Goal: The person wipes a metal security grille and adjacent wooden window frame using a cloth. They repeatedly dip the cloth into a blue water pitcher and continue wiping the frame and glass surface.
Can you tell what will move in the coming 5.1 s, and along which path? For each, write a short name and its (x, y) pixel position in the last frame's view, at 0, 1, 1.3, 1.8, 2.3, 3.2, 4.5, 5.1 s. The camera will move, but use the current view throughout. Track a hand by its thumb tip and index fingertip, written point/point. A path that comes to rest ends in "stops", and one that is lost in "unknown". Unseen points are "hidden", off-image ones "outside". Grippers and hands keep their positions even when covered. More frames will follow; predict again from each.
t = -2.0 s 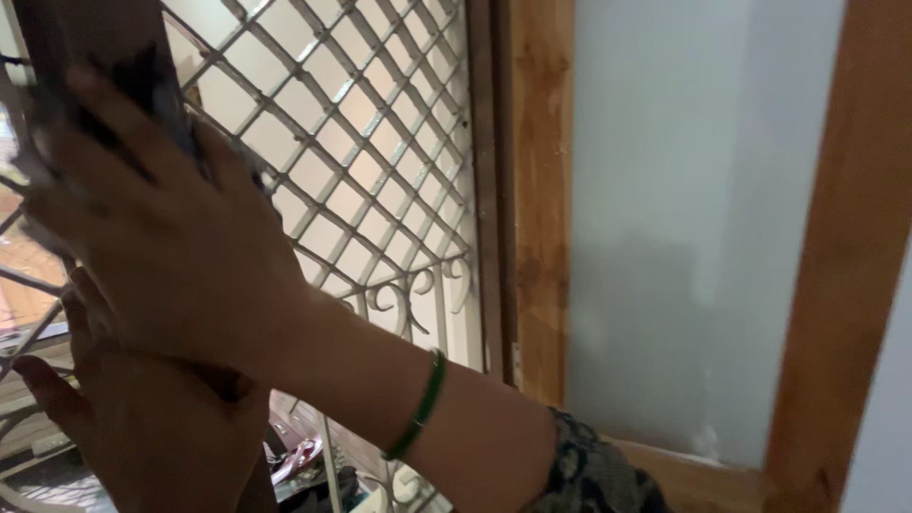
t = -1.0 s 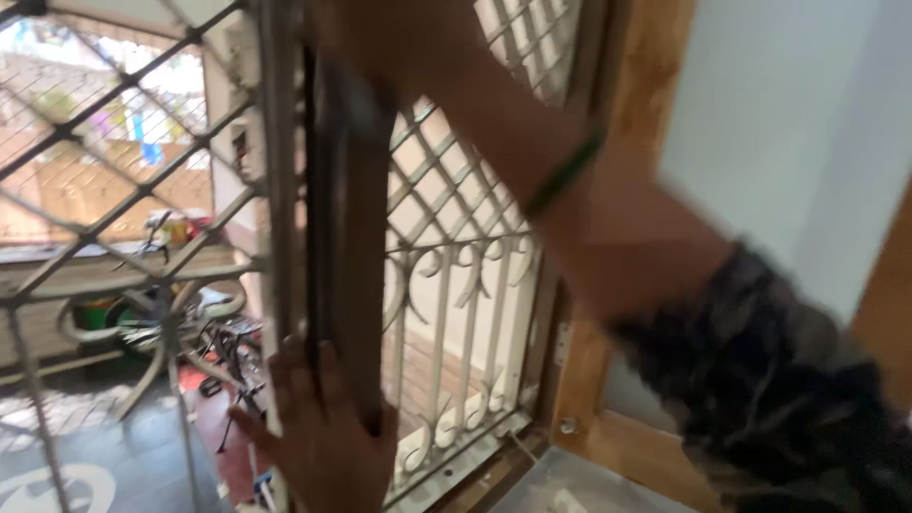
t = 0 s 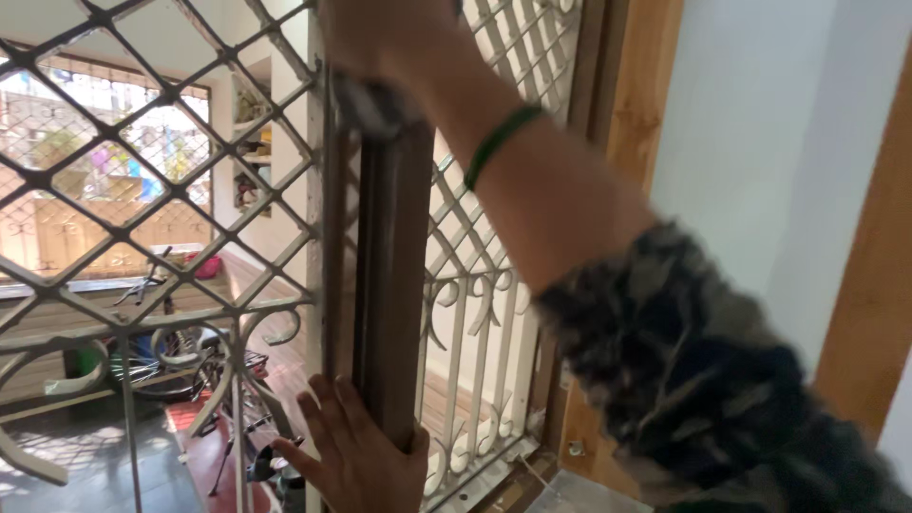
grey and black striped cloth: (373, 97) (357, 253) (339, 399) outside outside outside (516, 474) (502, 472)
left hand: (414, 429)/(336, 380) (374, 433)/(315, 395) outside/(280, 484) outside outside (382, 495)/(322, 431) (484, 495)/(456, 457) (464, 505)/(454, 468)
right hand: (330, 23)/(336, 33) (342, 175)/(347, 167) (336, 457)/(307, 433) outside outside outside (532, 493)/(522, 471) (519, 494)/(502, 463)

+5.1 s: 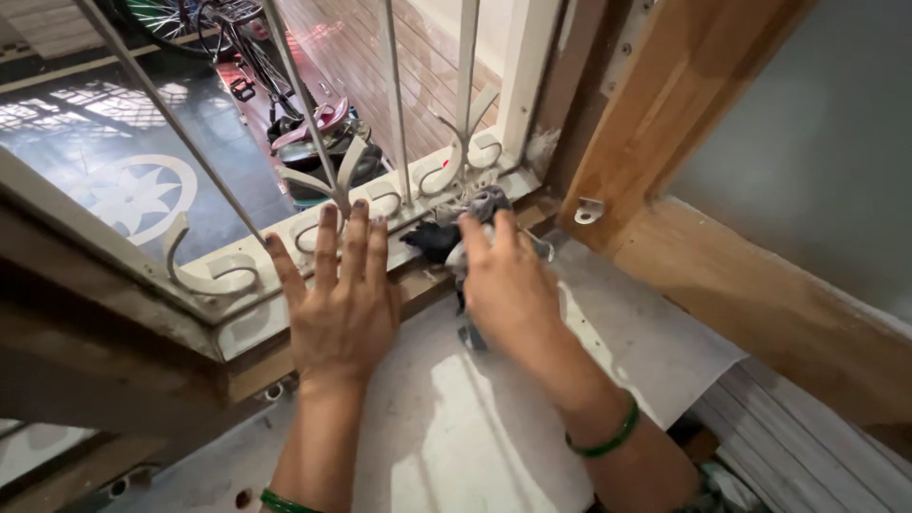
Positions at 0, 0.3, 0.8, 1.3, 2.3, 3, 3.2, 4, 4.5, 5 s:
grey and black striped cloth: (459, 239) (481, 235) (456, 31) (457, 141) outside outside outside outside outside outside
left hand: (384, 278)/(374, 224) (386, 282)/(376, 225) (383, 276)/(371, 219) (387, 281)/(377, 227) (378, 286)/(364, 231) outside outside outside outside unknown
right hand: (477, 274)/(462, 226) (501, 256)/(491, 210) (474, 95)/outside (467, 201)/(457, 166) outside outside outside outside outside outside

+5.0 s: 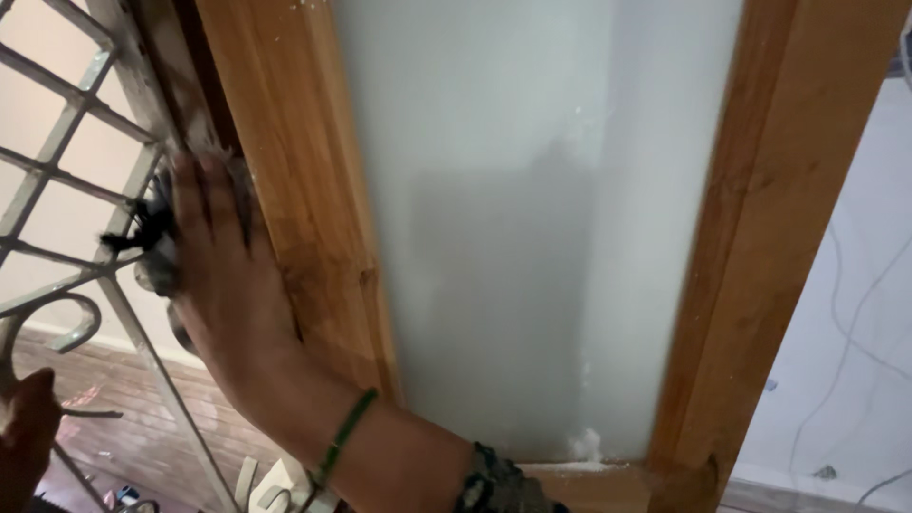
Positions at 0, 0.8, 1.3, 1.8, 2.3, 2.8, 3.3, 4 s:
grey and black striped cloth: (160, 231) (261, 337) (245, 345) (320, 444) (295, 472) (175, 291) (207, 363) (134, 298)
right hand: (197, 275)/(193, 207) (253, 393)/(246, 373) (280, 394)/(265, 342) (298, 473)/(289, 435) outside/(284, 487) (202, 317)/(185, 271) (210, 410)/(192, 373) (104, 325)/(106, 265)

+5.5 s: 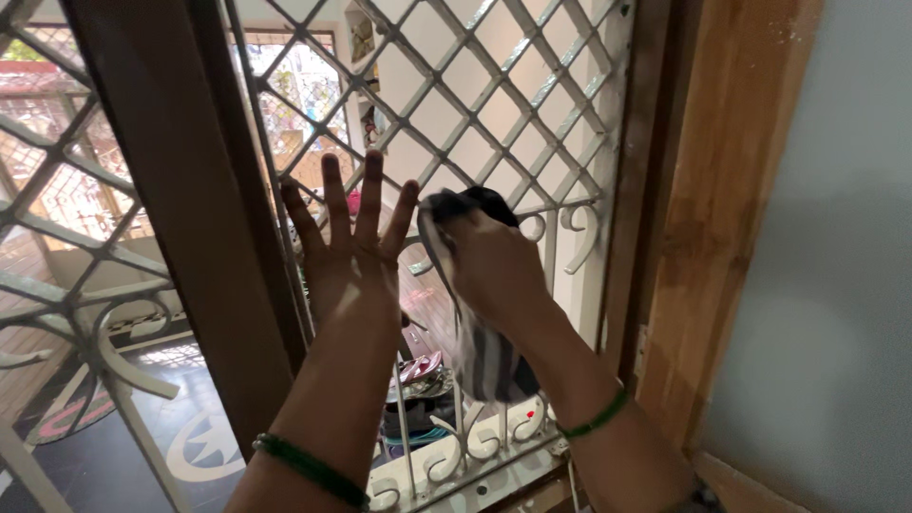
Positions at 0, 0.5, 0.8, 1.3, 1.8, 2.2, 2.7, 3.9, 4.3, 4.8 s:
grey and black striped cloth: (473, 278) (459, 270) (454, 303) (469, 307) (470, 296) (466, 402) (502, 215) (564, 310) (576, 289) (516, 320)
left hand: (351, 265)/(413, 177) (354, 250)/(408, 174) (349, 272)/(405, 175) (340, 285)/(406, 175) (343, 293)/(409, 181) (347, 282)/(406, 175) (353, 275)/(412, 175) (353, 271)/(407, 177) (352, 272)/(404, 177) (414, 372)/(435, 300)
right hand: (455, 238)/(453, 226) (452, 272)/(447, 236) (432, 287)/(428, 270) (463, 318)/(468, 302) (440, 319)/(437, 306) (470, 387)/(462, 382) (471, 213)/(484, 188) (544, 319)/(550, 312) (561, 291)/(566, 284) (496, 348)/(495, 327)

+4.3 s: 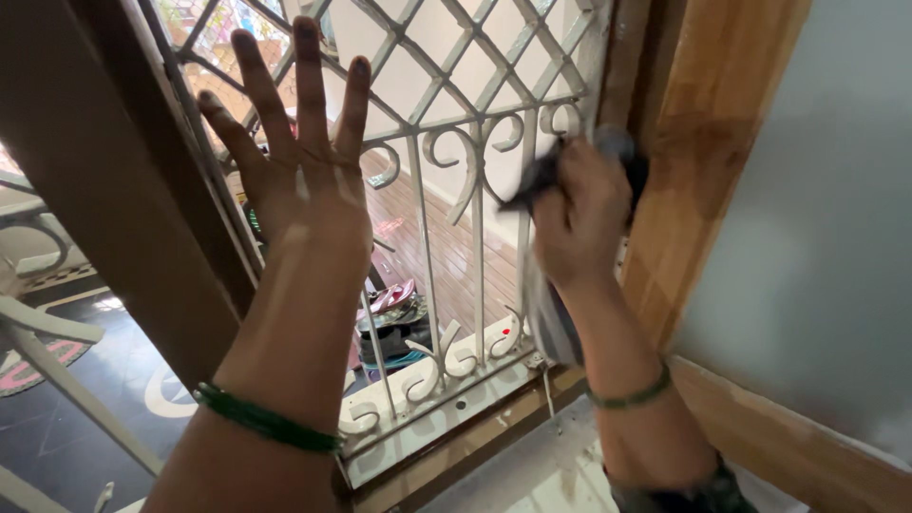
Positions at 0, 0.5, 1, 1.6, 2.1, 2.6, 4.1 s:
grey and black striped cloth: (563, 192) (494, 234) (580, 511) (437, 462) (483, 426) (448, 164) (339, 240)
left hand: (304, 180)/(358, 55) (386, 291)/(405, 211) (473, 422)/(469, 376) (375, 426)/(394, 421) (467, 482)/(438, 420) (381, 337)/(348, 289) (408, 353)/(372, 323)
right hand: (547, 196)/(552, 187) (473, 265)/(471, 243) (511, 438)/(484, 407) (453, 491)/(431, 421) (491, 418)/(494, 379) (447, 219)/(435, 151) (365, 273)/(326, 204)

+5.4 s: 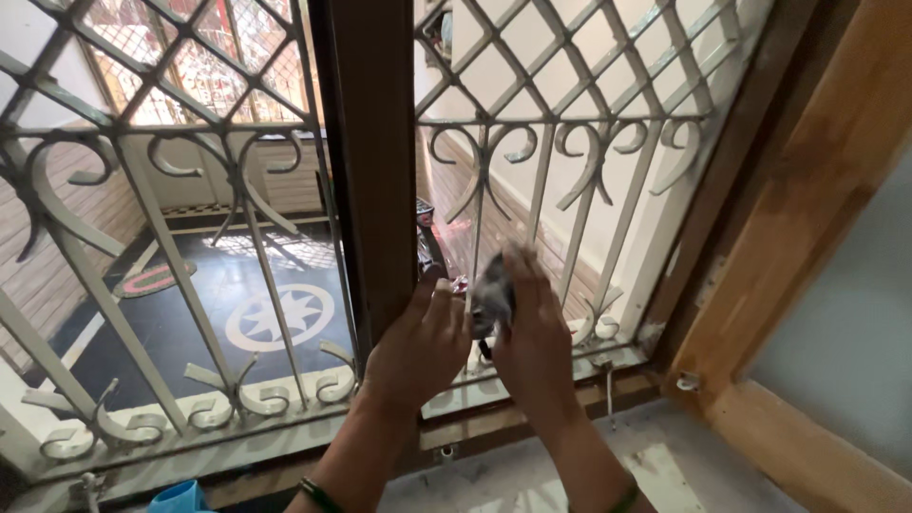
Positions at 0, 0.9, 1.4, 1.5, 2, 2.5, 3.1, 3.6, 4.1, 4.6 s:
grey and black striped cloth: (494, 295) (522, 88) (543, 164) (524, 100) (502, 121) (491, 125) (481, 131) (555, 118) (538, 173) (521, 209)
left hand: (459, 328)/(451, 308) (460, 331)/(452, 312) (464, 236)/(479, 192) (439, 180)/(452, 122) (439, 167)/(450, 118) (438, 165)/(438, 150) (450, 165)/(441, 156) (473, 183)/(462, 165) (474, 209)/(461, 204) (470, 197)/(470, 189)
right hand: (506, 325)/(496, 272) (524, 136)/(491, 77) (571, 212)/(532, 159) (544, 166)/(509, 101) (509, 166)/(474, 123) (503, 163)/(463, 127) (447, 184)/(446, 142) (543, 172)/(543, 109) (558, 229)/(545, 143) (537, 248)/(517, 193)

